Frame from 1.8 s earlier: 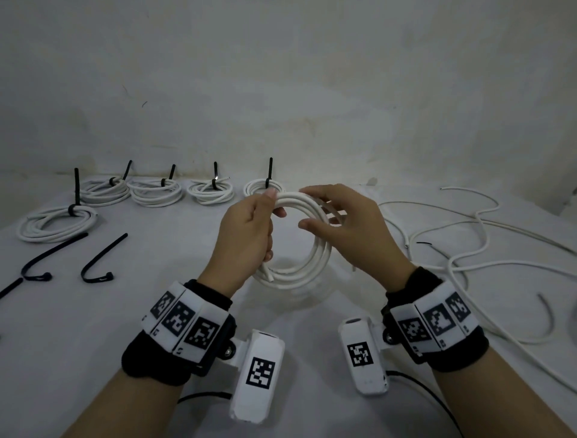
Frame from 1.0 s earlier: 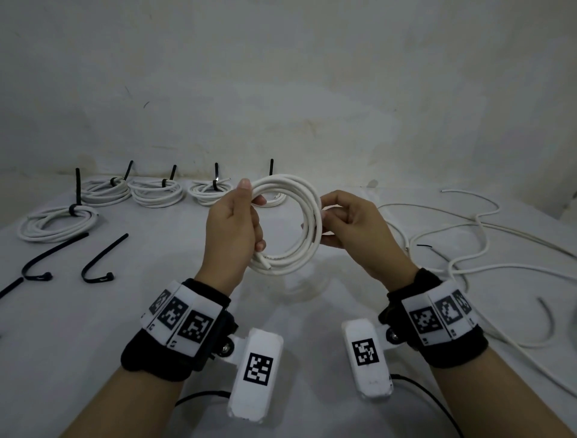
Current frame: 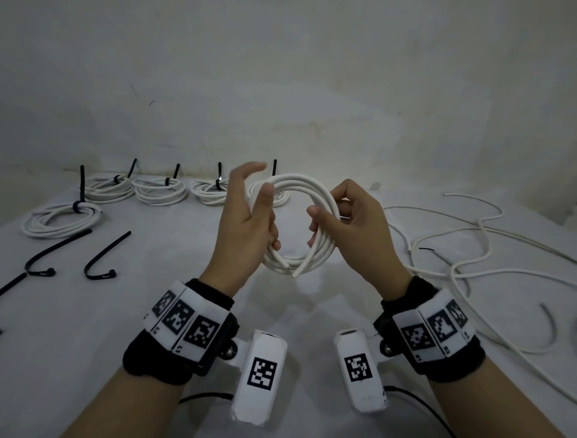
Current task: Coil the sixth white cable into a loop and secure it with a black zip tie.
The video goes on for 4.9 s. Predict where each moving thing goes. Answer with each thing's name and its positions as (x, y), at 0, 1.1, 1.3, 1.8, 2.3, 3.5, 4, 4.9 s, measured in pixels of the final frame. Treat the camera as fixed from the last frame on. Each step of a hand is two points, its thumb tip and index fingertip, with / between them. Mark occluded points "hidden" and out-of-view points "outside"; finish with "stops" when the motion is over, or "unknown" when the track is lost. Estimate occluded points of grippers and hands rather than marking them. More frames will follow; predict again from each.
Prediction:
coiled white cable: (296, 225) (289, 226) (295, 233) (294, 242) (295, 240) (310, 241) (296, 244) (286, 252)
black zip tie: (102, 256) (102, 256) (102, 256) (109, 250) (115, 245) (307, 218) (304, 199) (286, 194)
left hand: (268, 178)/(274, 170) (269, 186)/(282, 198) (277, 194)/(290, 207) (148, 211)/(142, 226) (113, 251)/(106, 253) (284, 235)/(313, 236) (304, 218)/(302, 214) (288, 204)/(278, 214)
right hand: (311, 205)/(325, 209) (333, 173)/(308, 218) (334, 184)/(322, 225) (329, 194)/(318, 232) (332, 189)/(321, 230) (336, 202)/(311, 219) (324, 200)/(311, 222) (307, 209)/(306, 235)

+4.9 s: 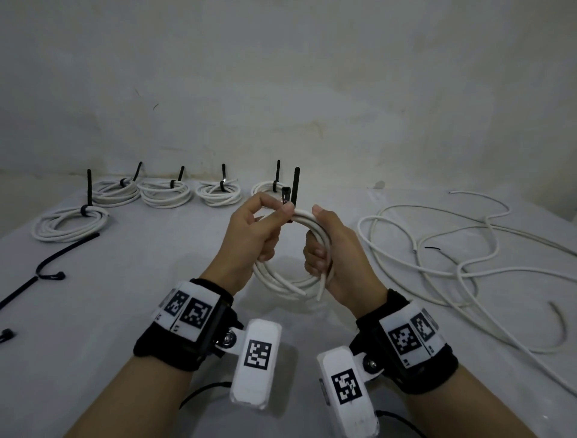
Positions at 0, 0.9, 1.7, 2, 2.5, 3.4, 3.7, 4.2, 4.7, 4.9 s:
coiled white cable: (292, 254) (302, 272) (307, 288) (303, 286) (313, 292) (296, 249) (304, 250) (303, 260) (304, 254) (307, 253)
black zip tie: (292, 197) (307, 220) (310, 233) (304, 237) (330, 220) (280, 186) (293, 186) (291, 200) (303, 188) (307, 186)
left hand: (293, 206)/(283, 216) (307, 218)/(290, 232) (312, 230)/(289, 243) (307, 228)/(287, 241) (329, 240)/(302, 245) (269, 189)/(296, 198) (271, 193)/(301, 233) (291, 210)/(294, 234) (292, 207)/(291, 221) (291, 204)/(298, 212)
right hand: (312, 210)/(311, 236) (313, 217)/(313, 205) (313, 220)/(310, 206) (310, 224)/(303, 214) (344, 183)/(346, 192) (308, 214)/(298, 202) (324, 200)/(308, 208) (314, 208)/(305, 217) (317, 201)/(316, 216) (322, 199)/(319, 210)

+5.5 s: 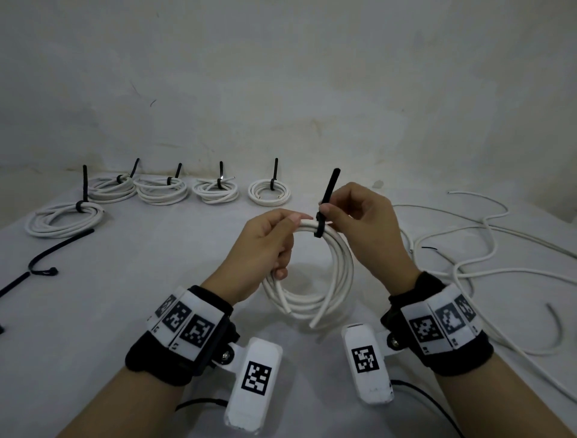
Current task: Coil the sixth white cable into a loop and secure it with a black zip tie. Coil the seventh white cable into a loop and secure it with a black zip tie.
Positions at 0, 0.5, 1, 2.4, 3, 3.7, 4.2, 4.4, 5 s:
coiled white cable: (307, 270) (306, 275) (277, 236) (303, 270) (297, 243) (194, 203) (146, 223) (146, 223) (150, 224)
black zip tie: (326, 204) (332, 206) (272, 170) (324, 198) (297, 175) (199, 162) (158, 191) (159, 194) (166, 199)
left hand: (293, 216)/(311, 222) (294, 216)/(313, 225) (251, 189)/(269, 194) (290, 214)/(306, 222) (267, 198)/(282, 200) (167, 200)/(178, 200) (163, 200)/(127, 213) (161, 237)/(127, 203) (172, 235)/(131, 210)
right hand: (320, 205)/(327, 208) (325, 205)/(332, 209) (305, 264)/(300, 248) (321, 205)/(324, 200) (318, 202)/(302, 223) (301, 248)/(292, 254) (292, 275)/(281, 268) stops

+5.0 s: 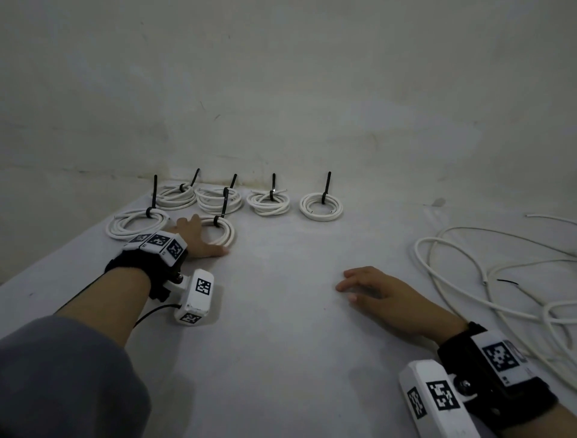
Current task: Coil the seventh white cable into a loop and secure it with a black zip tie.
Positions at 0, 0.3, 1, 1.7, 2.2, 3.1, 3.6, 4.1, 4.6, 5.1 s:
long white cable: (545, 316) (545, 316) (574, 307) (560, 302) (551, 307) (536, 313) (531, 315) (528, 313) (437, 275) (383, 277)
left hand: (227, 244)/(192, 217) (235, 238)/(200, 209) (387, 234)/(398, 225) (365, 224)/(371, 258) (304, 197)/(314, 209) (370, 226)/(381, 255) (380, 229)/(382, 259) (345, 213)/(348, 235) (281, 186)/(293, 201) (313, 201)/(325, 220)
right hand: (348, 299)/(336, 292) (361, 282)/(353, 279) (436, 251)/(420, 245) (490, 208)/(485, 201) (445, 230)/(445, 226) (394, 241)/(392, 217) (401, 229)/(409, 247) (405, 235)/(395, 249) (417, 257)/(415, 262) (376, 288)/(354, 284)

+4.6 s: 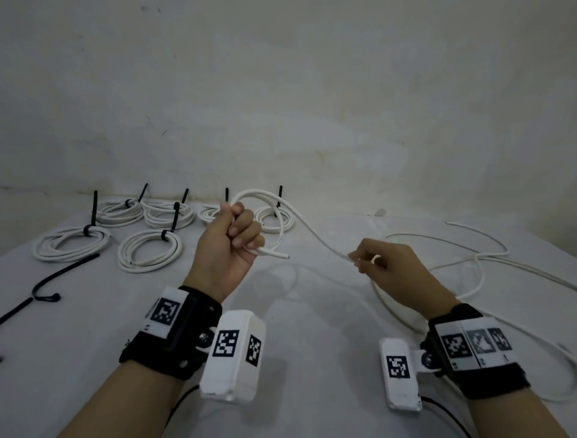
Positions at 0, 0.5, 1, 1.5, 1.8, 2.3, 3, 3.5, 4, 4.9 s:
long white cable: (370, 275) (323, 281) (327, 271) (317, 263) (315, 268) (294, 239) (264, 230) (302, 267) (303, 265) (285, 262)
left hand: (226, 199)/(237, 214) (257, 213)/(268, 230) (307, 235)/(316, 260) (287, 215)/(305, 246) (299, 223)/(305, 247) (247, 200)/(253, 222) (222, 195)/(237, 212) (305, 234)/(308, 265) (311, 237)/(320, 253) (284, 232)/(292, 251)
right hand: (355, 261)/(352, 266) (316, 292)/(297, 289) (325, 242)/(327, 231) (321, 255)/(307, 219) (337, 254)/(306, 220) (350, 242)/(339, 241) (323, 291)/(317, 294) (308, 276)/(311, 275) (337, 259)/(342, 258) (382, 307)/(383, 303)

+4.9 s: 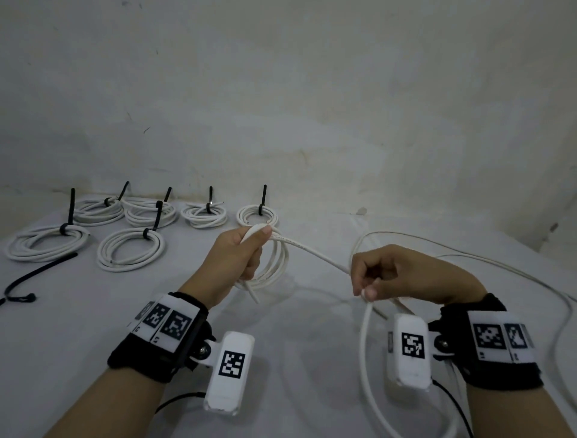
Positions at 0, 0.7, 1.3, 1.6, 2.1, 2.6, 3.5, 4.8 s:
long white cable: (267, 257) (265, 257) (285, 255) (291, 240) (317, 245) (324, 248) (371, 236) (378, 231)
left hand: (266, 229)/(274, 247) (258, 223)/(252, 246) (267, 210)/(265, 239) (260, 195)/(270, 228) (293, 207)/(296, 237) (298, 214)/(299, 243) (295, 284)/(294, 295) (257, 261)/(265, 255)
right hand: (358, 299)/(359, 295) (340, 243)/(340, 238) (331, 251)/(339, 247) (339, 242)/(340, 239) (342, 225)/(330, 239) (342, 234)/(328, 232) (402, 207)/(399, 231) (417, 212)/(404, 234)

